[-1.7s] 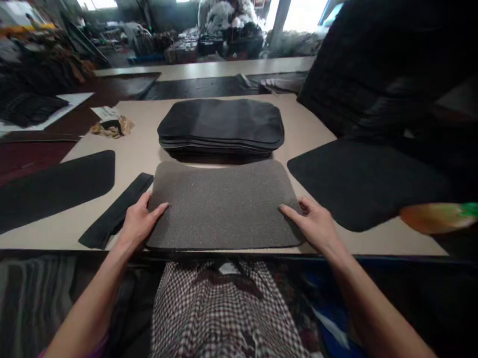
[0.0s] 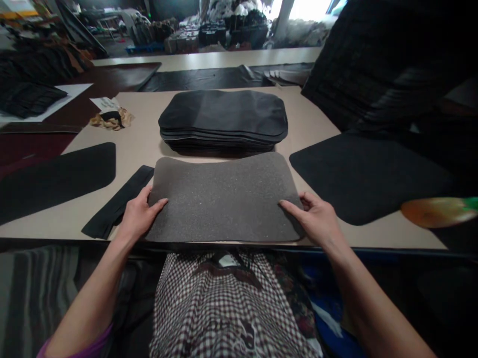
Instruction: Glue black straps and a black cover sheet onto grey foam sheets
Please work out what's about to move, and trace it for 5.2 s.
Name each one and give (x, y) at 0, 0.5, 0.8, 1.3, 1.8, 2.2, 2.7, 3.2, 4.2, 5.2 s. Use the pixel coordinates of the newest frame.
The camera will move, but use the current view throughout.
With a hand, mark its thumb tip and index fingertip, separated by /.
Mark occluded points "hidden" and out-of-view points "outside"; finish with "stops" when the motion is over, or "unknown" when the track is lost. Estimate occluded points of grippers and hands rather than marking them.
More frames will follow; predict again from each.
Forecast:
left hand: (166, 199)/(157, 185) (167, 200)/(160, 185) (164, 199)/(158, 183) (163, 202)/(154, 182) (231, 221)/(223, 192) (194, 217)/(189, 195) (224, 213)/(229, 190) (224, 213)/(229, 191) (224, 212)/(229, 190) (225, 217)/(231, 194)

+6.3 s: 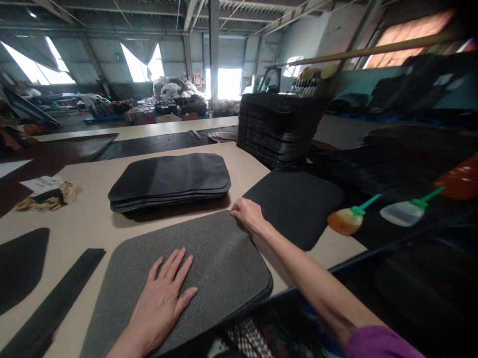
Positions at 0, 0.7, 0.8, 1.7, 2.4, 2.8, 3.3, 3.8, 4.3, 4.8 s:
right hand: (234, 213)/(234, 213) (234, 210)/(236, 214) (234, 211)/(236, 213) (236, 205)/(229, 203) (267, 249)/(267, 254) (271, 276)/(275, 282) (269, 273)/(272, 281) (274, 278)/(278, 285) (263, 271)/(259, 256) (215, 293)/(223, 260)

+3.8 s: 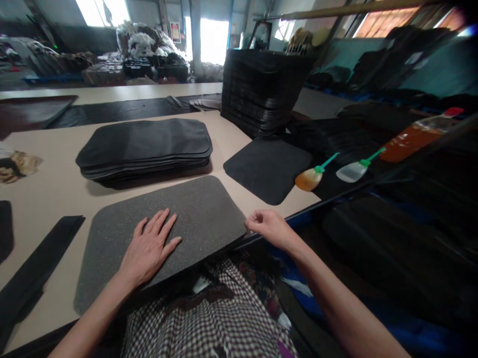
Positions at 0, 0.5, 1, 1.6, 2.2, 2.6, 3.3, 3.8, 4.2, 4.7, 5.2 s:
amber glue bottle with green nozzle: (309, 179) (309, 179) (309, 179) (309, 179) (331, 176) (252, 192) (94, 265) (89, 275) (96, 253) (105, 218) (120, 200)
left hand: (179, 239)/(177, 217) (179, 240)/(176, 215) (179, 240)/(174, 215) (172, 242)/(170, 217) (172, 241)/(171, 217) (173, 243)/(168, 217) (170, 251)/(159, 226) (166, 250)/(164, 226) (167, 255)/(155, 227) (162, 257)/(158, 228) (163, 255)/(159, 226)
right hand: (248, 223)/(250, 228) (239, 218)/(236, 207) (198, 239)/(205, 215) (285, 200)/(292, 197) (330, 174)/(333, 171) (250, 195)/(250, 176) (92, 277)/(94, 243) (89, 286)/(83, 259) (99, 263)/(90, 239) (105, 225)/(100, 207) (119, 206)/(115, 189)

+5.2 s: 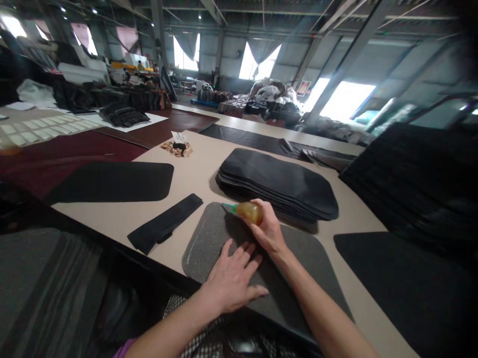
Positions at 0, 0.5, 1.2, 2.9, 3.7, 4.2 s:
amber glue bottle with green nozzle: (249, 213) (301, 230) (348, 248) outside (277, 300) outside
left hand: (270, 292)/(265, 256) (270, 292)/(267, 259) (266, 290)/(269, 260) (237, 252)/(241, 243) (215, 257)/(223, 254) (218, 258)/(224, 255)
right hand: (246, 216)/(251, 203) (293, 233)/(300, 218) (338, 251)/(348, 235) outside/(386, 327) (260, 304)/(259, 269) outside/(386, 323)

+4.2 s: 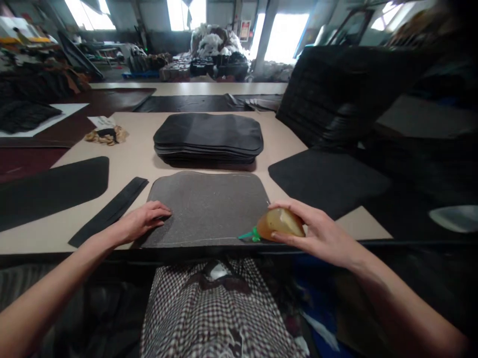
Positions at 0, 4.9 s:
left hand: (164, 222)/(173, 217) (101, 184)/(109, 183)
right hand: (275, 233)/(270, 209) (196, 243)/(189, 245)

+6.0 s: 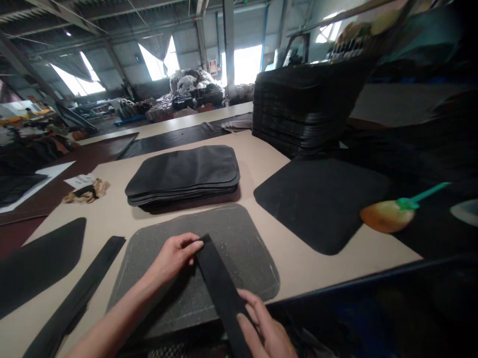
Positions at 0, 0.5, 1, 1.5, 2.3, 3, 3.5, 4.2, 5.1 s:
black strap: (223, 293) (225, 260) (226, 256) (224, 257) stops
black strap: hidden hidden hidden hidden (82, 284) (142, 332) outside (152, 273) (150, 273)
left hand: (204, 243)/(204, 249) (213, 212)/(214, 208) (215, 213)/(216, 213) (218, 224)/(215, 220) (78, 277)/(87, 266) outside (140, 335)/(146, 331) (159, 225)/(161, 223) (157, 236)/(160, 230)

